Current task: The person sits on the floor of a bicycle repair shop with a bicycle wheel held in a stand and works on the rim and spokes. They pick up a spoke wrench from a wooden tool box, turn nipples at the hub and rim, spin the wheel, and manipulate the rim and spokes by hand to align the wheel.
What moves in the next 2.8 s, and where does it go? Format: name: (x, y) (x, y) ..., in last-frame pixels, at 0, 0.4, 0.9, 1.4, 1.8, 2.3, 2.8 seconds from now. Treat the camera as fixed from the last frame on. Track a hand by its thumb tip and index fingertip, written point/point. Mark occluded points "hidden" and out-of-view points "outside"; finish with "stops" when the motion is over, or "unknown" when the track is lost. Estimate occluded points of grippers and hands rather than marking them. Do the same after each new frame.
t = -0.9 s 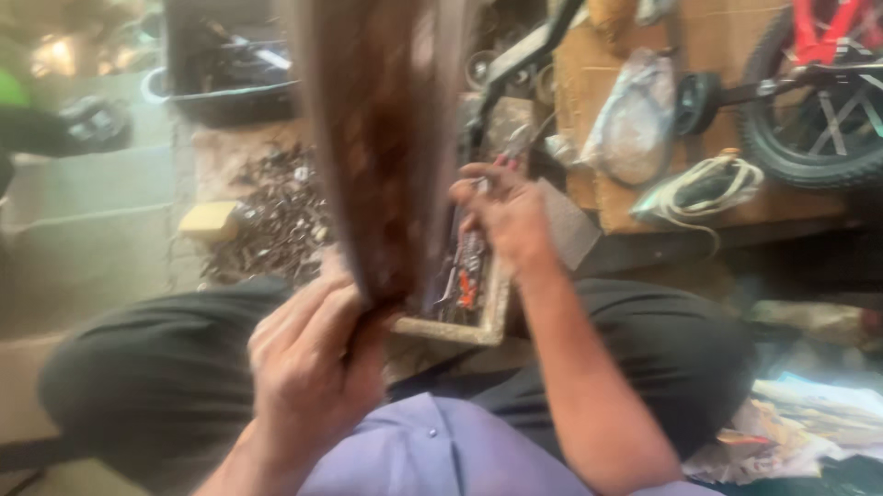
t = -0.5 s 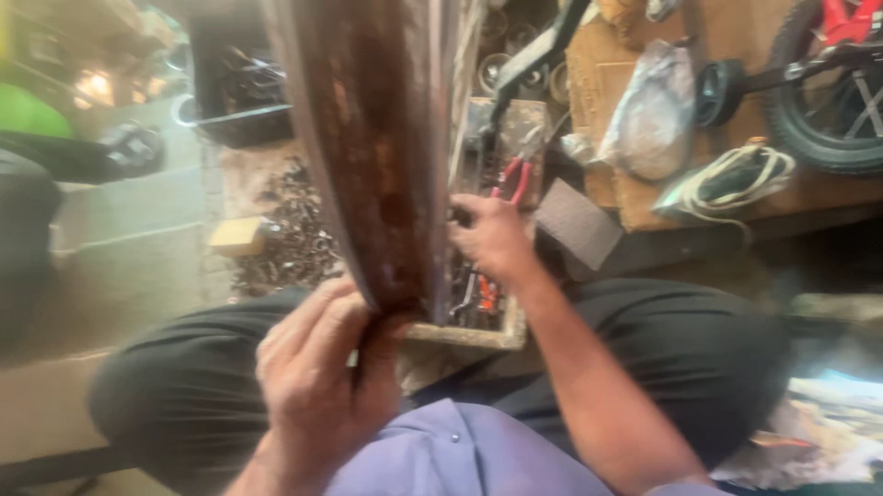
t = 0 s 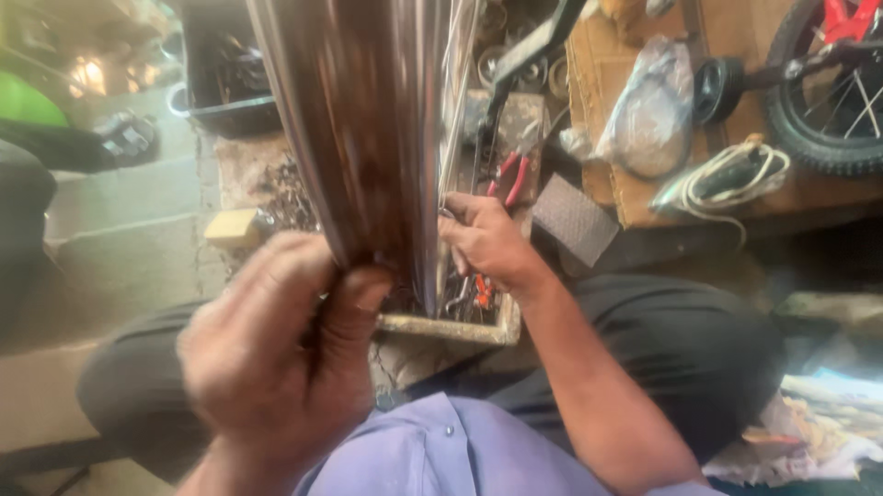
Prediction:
bicycle wheel with rusty chrome rim: (370, 145) (380, 145) (379, 145) (395, 143) (455, 123) (512, 94) (512, 94)
left hand: (380, 257)/(367, 247) (364, 249)/(352, 237) (381, 275)/(368, 265) (411, 219)/(366, 162) (392, 235)/(382, 242) (399, 363)/(384, 352) (377, 308)/(351, 252)
right hand: (432, 233)/(423, 224) (438, 239)/(427, 235) (441, 225)/(426, 217) (439, 223)/(430, 211) (488, 215)/(485, 207) (485, 219)/(479, 213) (479, 224)/(474, 223)

